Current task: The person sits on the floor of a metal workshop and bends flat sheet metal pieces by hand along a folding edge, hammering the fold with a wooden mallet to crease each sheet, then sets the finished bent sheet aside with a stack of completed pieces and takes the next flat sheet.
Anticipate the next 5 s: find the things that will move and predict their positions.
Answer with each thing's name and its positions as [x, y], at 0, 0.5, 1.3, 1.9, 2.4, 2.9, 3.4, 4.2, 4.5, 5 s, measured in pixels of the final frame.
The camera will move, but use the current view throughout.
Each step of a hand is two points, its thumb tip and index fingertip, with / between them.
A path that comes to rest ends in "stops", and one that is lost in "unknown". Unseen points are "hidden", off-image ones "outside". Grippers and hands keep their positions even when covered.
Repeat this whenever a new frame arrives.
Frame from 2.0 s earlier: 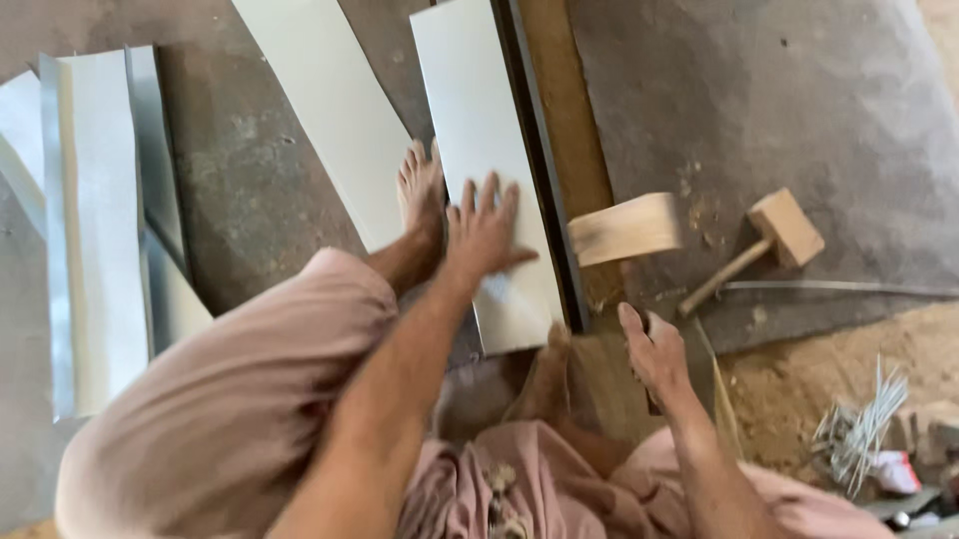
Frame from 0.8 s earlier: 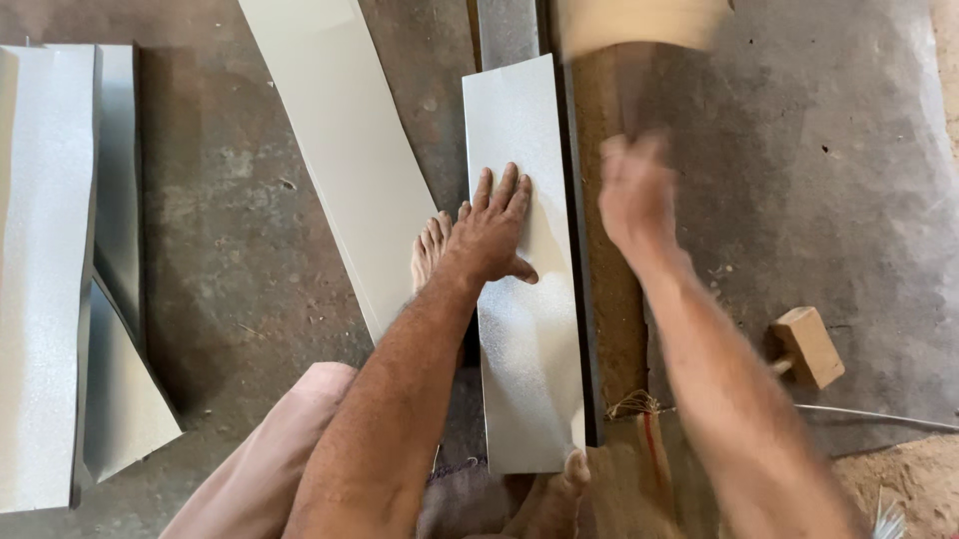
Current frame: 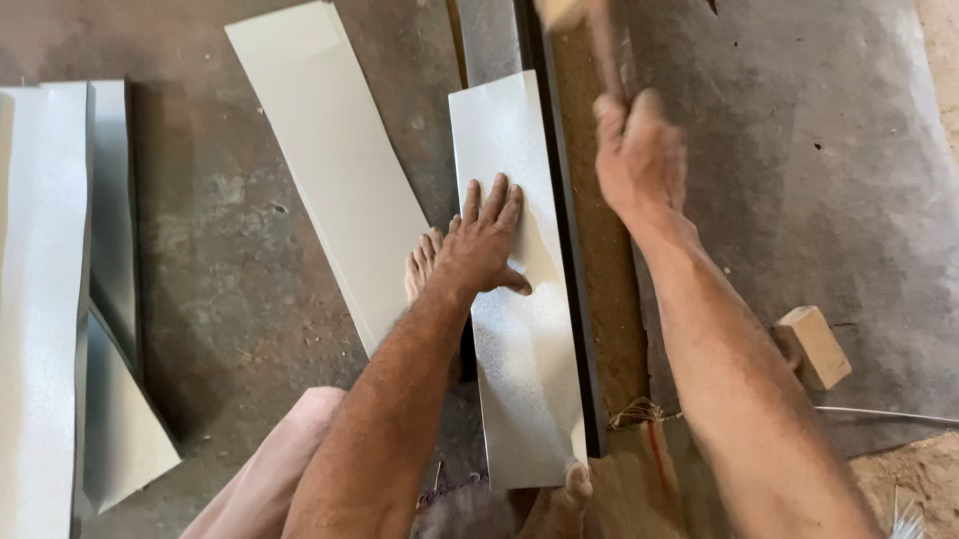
wooden mallet with dark handle: [595, 27] [572, 100] [806, 217] [868, 462] [637, 333] [791, 213] [674, 119] [687, 150] [678, 214] [621, 338]
long silver metal sheet with folded edge: [517, 284] [516, 281] [514, 284] [508, 327] [508, 291] [507, 279] [508, 278] [509, 280] [504, 278] [501, 284]
left hand: [520, 300]/[516, 187] [520, 299]/[516, 186] [520, 302]/[516, 187] [504, 290]/[474, 253] [513, 287]/[509, 188] [511, 291]/[510, 182] [514, 293]/[513, 184] [512, 296]/[510, 186] [507, 295]/[506, 185] [521, 361]/[490, 307]
right hand: [600, 117]/[615, 135] [607, 180]/[636, 182] [712, 313]/[691, 336] [720, 526]/[703, 538] [669, 430]/[666, 447] [737, 264]/[682, 291] [653, 176]/[632, 200] [673, 219]/[644, 236] [677, 293]/[642, 309] [615, 420]/[610, 433]

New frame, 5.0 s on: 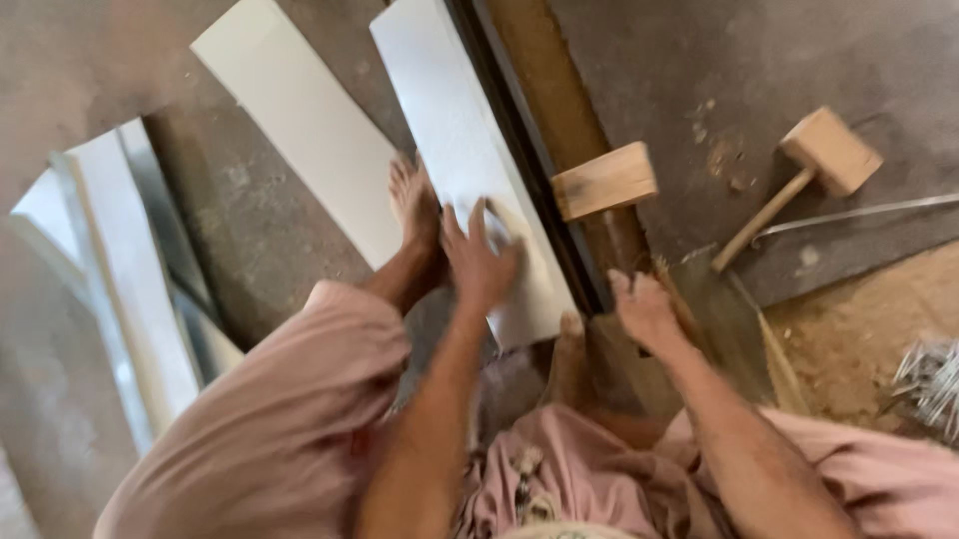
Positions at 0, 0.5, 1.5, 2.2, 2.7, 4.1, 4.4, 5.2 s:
wooden mallet with dark handle: [607, 192] [881, 230] [666, 221] [586, 261] [664, 196] [722, 74] [611, 4] [676, 216]
long silver metal sheet with folded edge: [472, 172] [470, 173] [460, 162] [454, 169] [468, 185] [478, 206] [480, 215] [387, 173]
left hand: [512, 238]/[469, 197] [511, 246]/[425, 206] [510, 265]/[430, 224] [484, 236]/[440, 236] [502, 255]/[471, 248] [512, 276]/[481, 270] [517, 281]/[485, 275] [404, 165]/[361, 139]
right hand: [618, 267]/[622, 284] [782, 268]/[731, 294] [668, 305]/[649, 334] [604, 337]/[609, 362] [656, 281]/[639, 310] [601, 133]/[594, 166] [584, 86]/[577, 120] [640, 256]/[636, 273]

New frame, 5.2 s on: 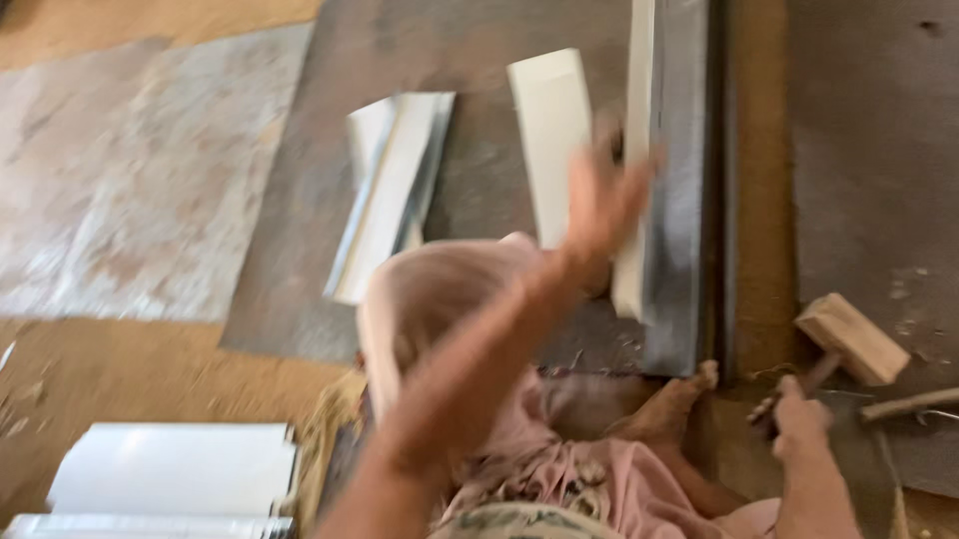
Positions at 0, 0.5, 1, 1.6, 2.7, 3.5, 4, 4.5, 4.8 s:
long silver metal sheet with folded edge: [638, 157] [324, 123] [387, 211] stops
long pale metal sheet: [551, 142] [551, 142] [551, 142] [576, 207] [564, 215] [616, 233] [642, 151] [727, 80] [687, 180]
left hand: [650, 160]/[627, 134] [361, 176]/[360, 142] [490, 269]/[498, 259] [543, 275]/[541, 265] [544, 275]/[540, 276] [594, 221]/[562, 191] [619, 146]/[563, 77] [707, 58]/outside [681, 164]/[654, 100]
right hand: [783, 371]/[771, 386] [800, 368]/[830, 380] [641, 264]/[646, 258] [629, 245]/[629, 241] [623, 257]/[620, 257] [711, 384]/[712, 340] [730, 403]/[755, 350] [734, 345]/[766, 302] [726, 340]/[724, 335]

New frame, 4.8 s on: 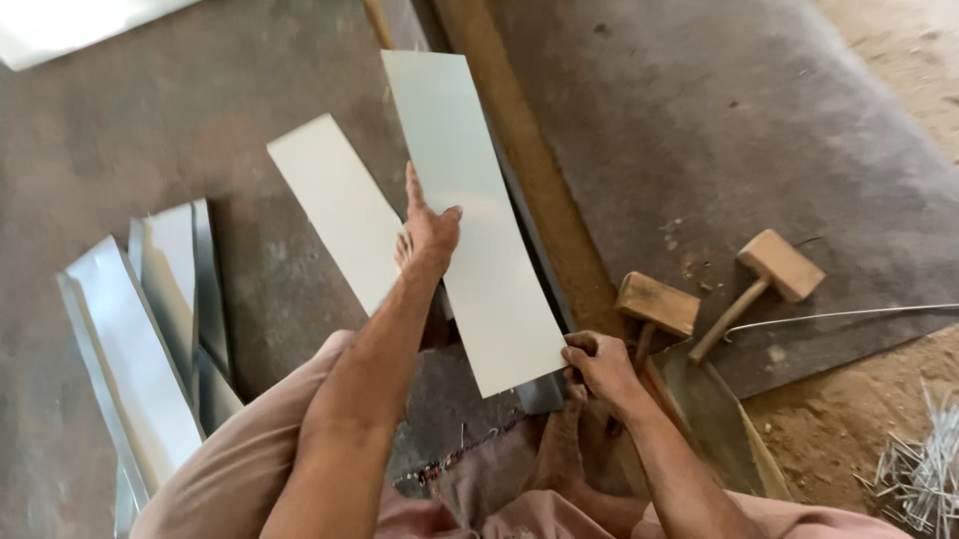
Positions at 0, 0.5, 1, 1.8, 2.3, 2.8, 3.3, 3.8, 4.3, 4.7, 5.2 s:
wooden mallet with dark handle: [655, 310] [655, 310] [655, 310] [621, 366] [732, 365] [624, 333] [637, 298] [613, 318] [620, 242] [549, 107] [533, 109]
long pale metal sheet: [469, 222] [472, 253] [497, 340] [503, 357] [506, 354] [496, 325] [485, 300] [475, 272] [484, 256] stops
left hand: [458, 208]/[405, 157] [477, 272]/[461, 259] [526, 358]/[533, 354] [527, 359]/[533, 360] [529, 359]/[534, 359] [531, 355]/[534, 355] [529, 353]/[529, 356] [539, 391]/[541, 396] [498, 269]/[478, 207] [501, 273]/[483, 200] [500, 274]/[481, 199]
right hand: [566, 349]/[563, 342] [549, 344]/[550, 342] [542, 338]/[545, 335] [637, 456]/[644, 476] [646, 433]/[658, 427] [630, 415]/[633, 415] [635, 391]/[656, 399] [620, 397]/[634, 409] [633, 312]/[632, 337] [556, 161]/[559, 190] [544, 154]/[552, 181]

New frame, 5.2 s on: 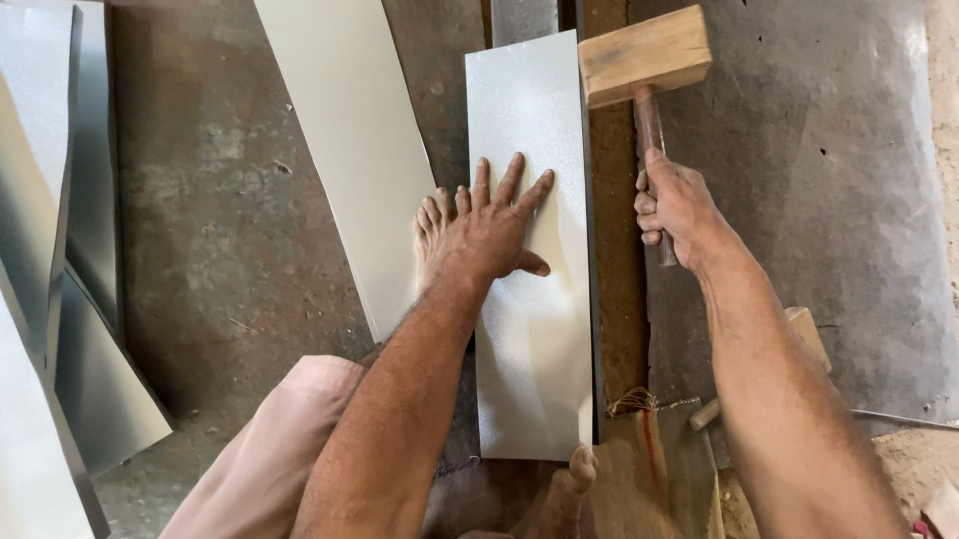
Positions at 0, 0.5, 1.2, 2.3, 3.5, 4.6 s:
wooden mallet with dark handle: [644, 69] [648, 59] outside [611, 93] [883, 131] [650, 415]
long pale metal sheet: [529, 247] [529, 247] [530, 251] [525, 263] [527, 245] [519, 294]
left hand: [540, 284]/[548, 174] [543, 286]/[540, 171] [540, 282]/[543, 167] [537, 277]/[541, 165] [538, 280]/[537, 164] [525, 272]/[521, 177]
right hand: [653, 148]/[644, 186] [649, 147]/[641, 182] [650, 95]/[657, 109] [634, 192]/[647, 205] [682, 208]/[676, 215] [665, 496]/[664, 503]

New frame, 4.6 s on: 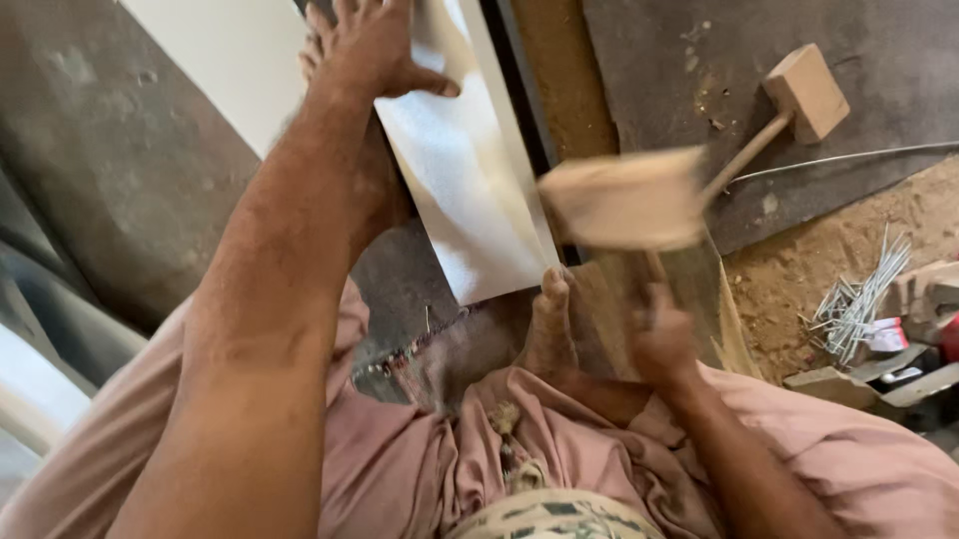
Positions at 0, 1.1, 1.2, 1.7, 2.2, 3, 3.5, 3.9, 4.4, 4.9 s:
wooden mallet with dark handle: [629, 210] outside outside outside outside [573, 78] [863, 153] [812, 162] [687, 153] [741, 128]
long pale metal sheet: [457, 127] [435, 74] [433, 72] [437, 68] [434, 73] [422, 68] [420, 68] [422, 56] [425, 59] [440, 99]
left hand: [451, 97]/outside [454, 102]/outside [455, 103]/outside [453, 104]/outside [452, 100]/outside [449, 118]/[417, 40] [490, 189]/[388, 123] [490, 187]/[387, 122] [496, 216]/[396, 153] [512, 259]/[415, 194]
right hand: [655, 281]/[660, 290] outside outside outside outside/[632, 2] [576, 193]/[589, 191] [772, 242]/[721, 258] [698, 270]/[660, 290] [670, 249]/[643, 274] [654, 221]/[629, 254]

